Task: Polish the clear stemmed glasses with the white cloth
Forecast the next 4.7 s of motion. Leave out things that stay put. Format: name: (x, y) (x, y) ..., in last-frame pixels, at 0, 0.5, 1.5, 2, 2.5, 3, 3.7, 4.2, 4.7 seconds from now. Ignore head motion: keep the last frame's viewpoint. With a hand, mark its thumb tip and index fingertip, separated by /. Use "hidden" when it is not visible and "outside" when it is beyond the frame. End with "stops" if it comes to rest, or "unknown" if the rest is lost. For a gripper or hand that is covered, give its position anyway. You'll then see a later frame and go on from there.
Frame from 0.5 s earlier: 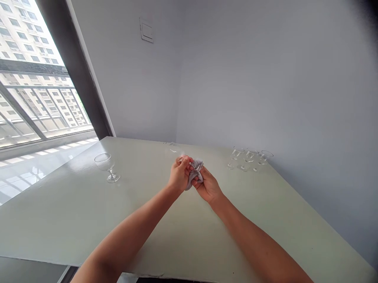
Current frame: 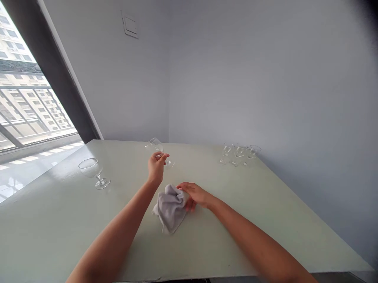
white cloth: (171, 208) (176, 222) (176, 222) (171, 223) (185, 202) (196, 203) (204, 186) (202, 192) (192, 201)
clear stemmed glass: (159, 151) (187, 163) (214, 154) stops
clear stemmed glass: (93, 172) (93, 172) (93, 172) (93, 172) (93, 172) (94, 174) (177, 165) (195, 192) (188, 183)
left hand: (168, 154)/(164, 153) (194, 172)/(190, 168) (188, 177)/(187, 174) (171, 175)/(171, 173) (88, 197)/(79, 194) (105, 177)/(101, 175) (173, 175)/(173, 175) (186, 196)/(186, 190) (179, 183)/(179, 176)
right hand: (182, 185)/(179, 191) (189, 175)/(190, 178) (210, 163)/(212, 162) (178, 205)/(185, 207) (192, 183)/(190, 184) (194, 188)/(194, 185) (212, 172)/(211, 173) (196, 181)/(193, 186) (197, 181)/(194, 184)

